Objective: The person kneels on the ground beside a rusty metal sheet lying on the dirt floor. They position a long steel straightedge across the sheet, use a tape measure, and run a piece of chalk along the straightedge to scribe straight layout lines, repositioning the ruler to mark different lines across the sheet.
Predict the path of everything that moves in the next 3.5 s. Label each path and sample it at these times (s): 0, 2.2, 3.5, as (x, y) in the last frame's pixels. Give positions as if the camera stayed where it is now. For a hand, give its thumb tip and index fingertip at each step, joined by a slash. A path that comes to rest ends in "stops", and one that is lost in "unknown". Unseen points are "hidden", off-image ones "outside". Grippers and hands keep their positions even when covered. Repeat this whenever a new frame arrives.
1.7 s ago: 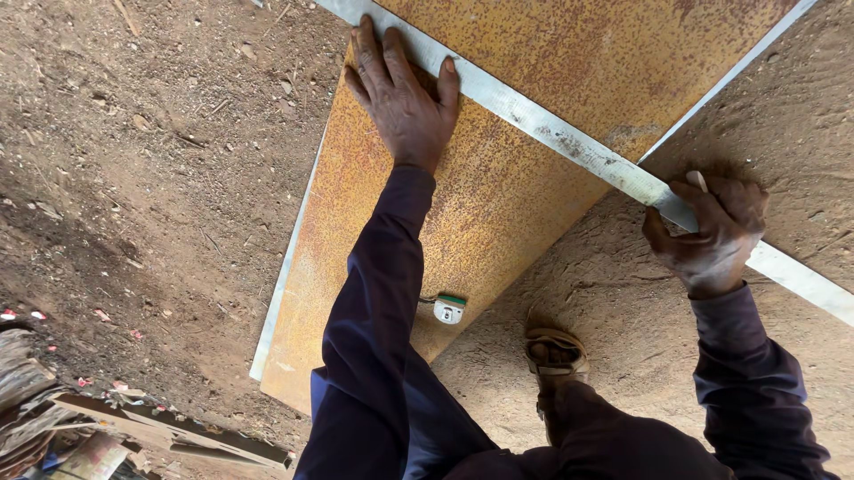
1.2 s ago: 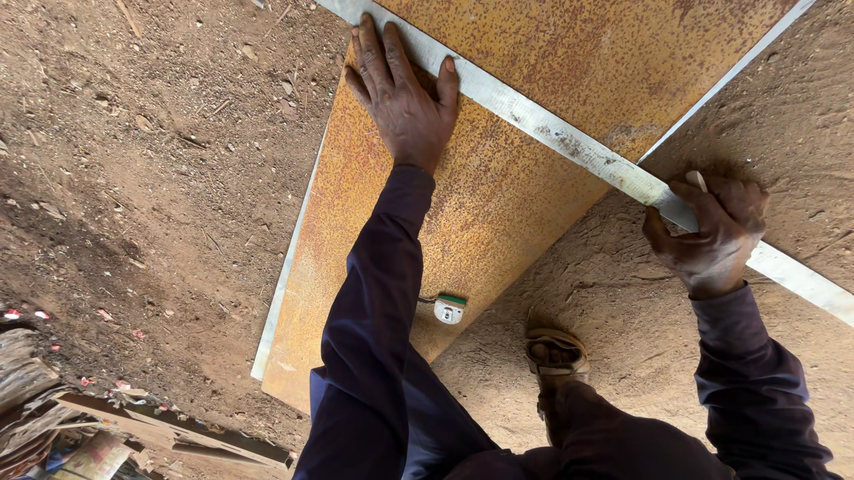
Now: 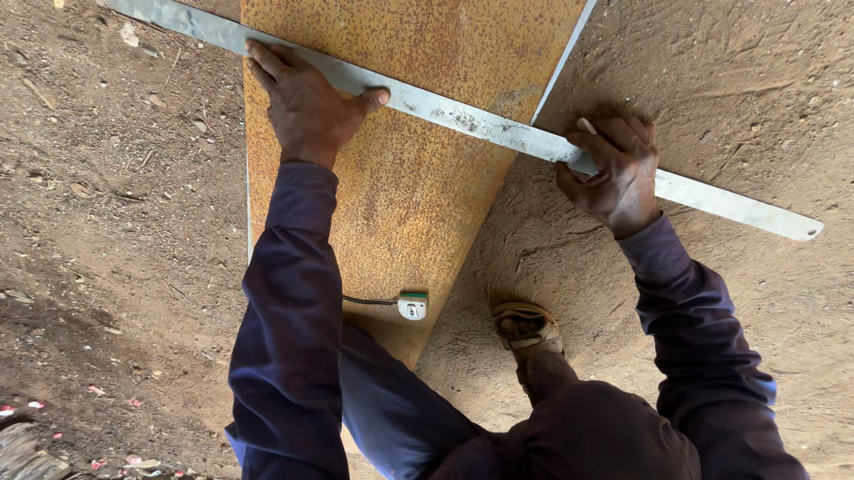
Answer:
long steel ruler: (460, 117) (445, 106) (502, 128)
left hand: (383, 99)/(260, 44) (408, 86)/(304, 44) (431, 270)/(405, 230)
right hand: (566, 161)/(576, 140) (363, 62)/(357, 49) (586, 155)/(590, 123)

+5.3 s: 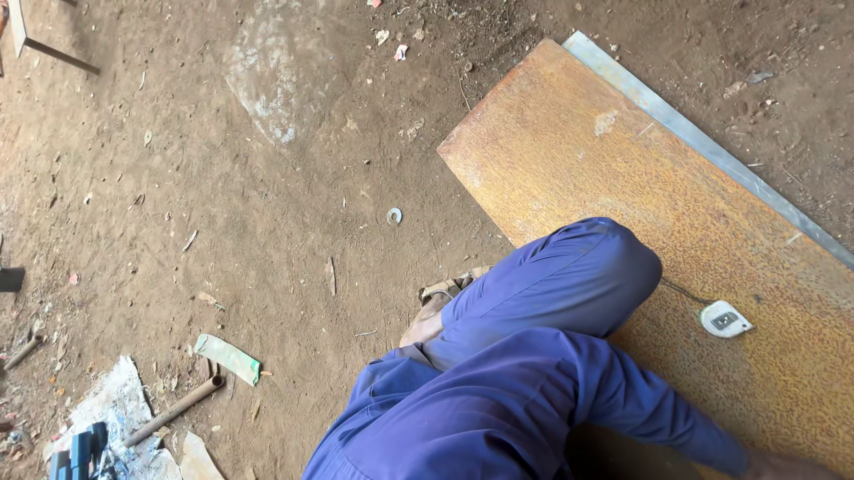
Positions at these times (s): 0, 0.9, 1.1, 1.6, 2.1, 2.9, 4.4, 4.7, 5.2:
long steel ruler: hidden outside (830, 473) (816, 441) (820, 448) (813, 428) stops
left hand: outside/(829, 467) (841, 454)/outside outside outside outside outside outside stops

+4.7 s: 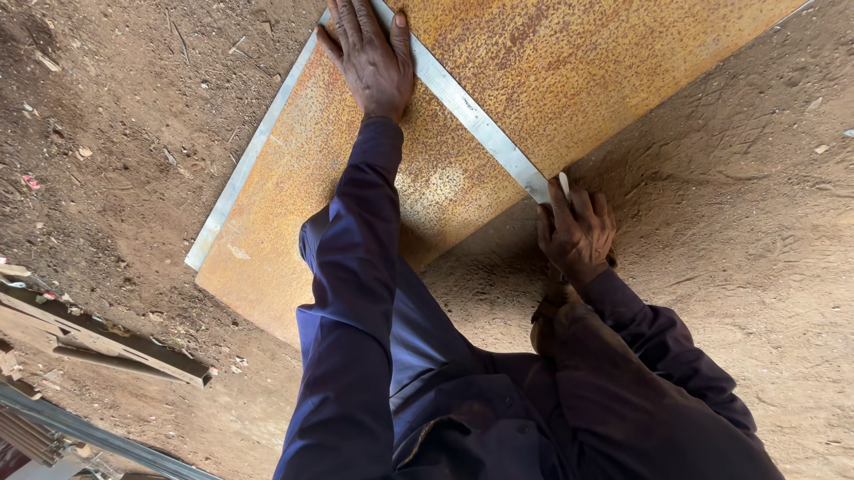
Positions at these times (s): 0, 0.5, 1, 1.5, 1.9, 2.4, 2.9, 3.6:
left hand: (400, 18)/outside (398, 18)/outside (393, 15)/outside (388, 19)/outside (389, 18)/outside (389, 19)/outside (397, 18)/outside (450, 84)/outside

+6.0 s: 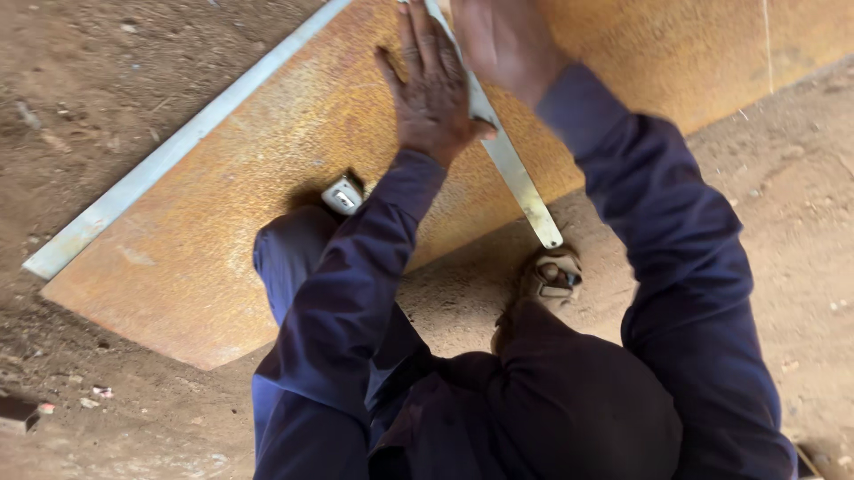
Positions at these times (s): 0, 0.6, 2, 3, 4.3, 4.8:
long steel ruler: (483, 109) (454, 90) outside outside (391, 187) (383, 206)
white chalk piece: hidden hidden hidden (546, 336) hidden (444, 283)
white tape measure: (343, 196) (343, 196) hidden (220, 198) (189, 201) (189, 201)
left hand: (496, 131)/(431, 17) (482, 117)/(408, 12) (392, 184)/(399, 139) (275, 187)/(280, 152) (370, 143)/(396, 124) (372, 139)/(388, 128)
right hand: (476, 20)/(460, 2) (574, 229)/(567, 220) (489, 239)/(502, 213) (556, 349)/(541, 327) (462, 338)/(460, 334) (434, 300)/(437, 287)

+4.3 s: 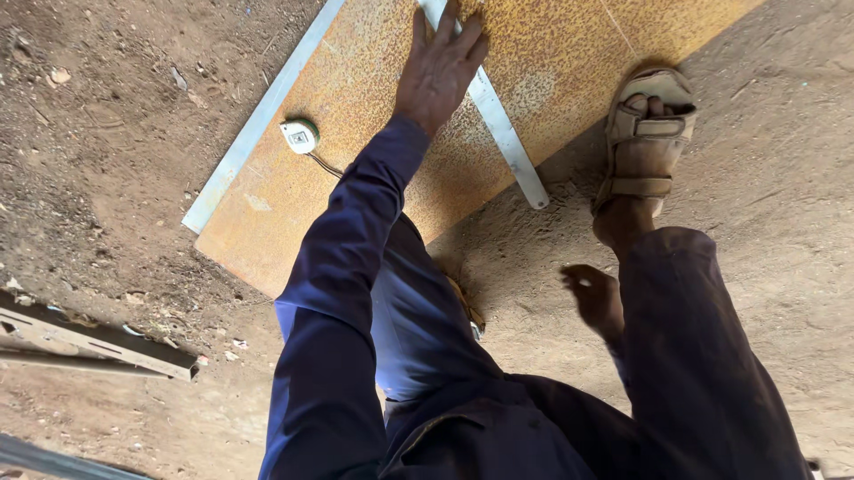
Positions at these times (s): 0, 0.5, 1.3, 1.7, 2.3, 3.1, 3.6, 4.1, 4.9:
long steel ruler: (482, 93) (477, 94) (386, 124) (407, 148) (421, 152) stops
white chalk piece: hidden (544, 195) (495, 225) (496, 225) (506, 218) stops
left hand: (457, 56)/(481, 30) (459, 48)/(474, 33) (375, 99)/(340, 81) (376, 96)/(337, 55) (381, 90)/(345, 70) stops
right hand: (567, 273)/(563, 269) (534, 216)/(537, 200) (483, 262)/(489, 230) (484, 258)/(491, 224) (497, 237)/(501, 218) stops

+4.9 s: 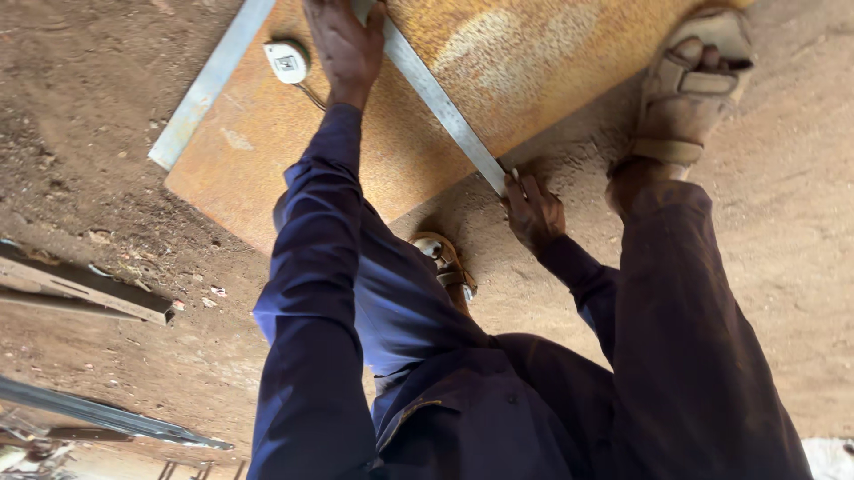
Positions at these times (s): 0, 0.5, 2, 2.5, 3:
left hand: (382, 4)/outside outside outside stops

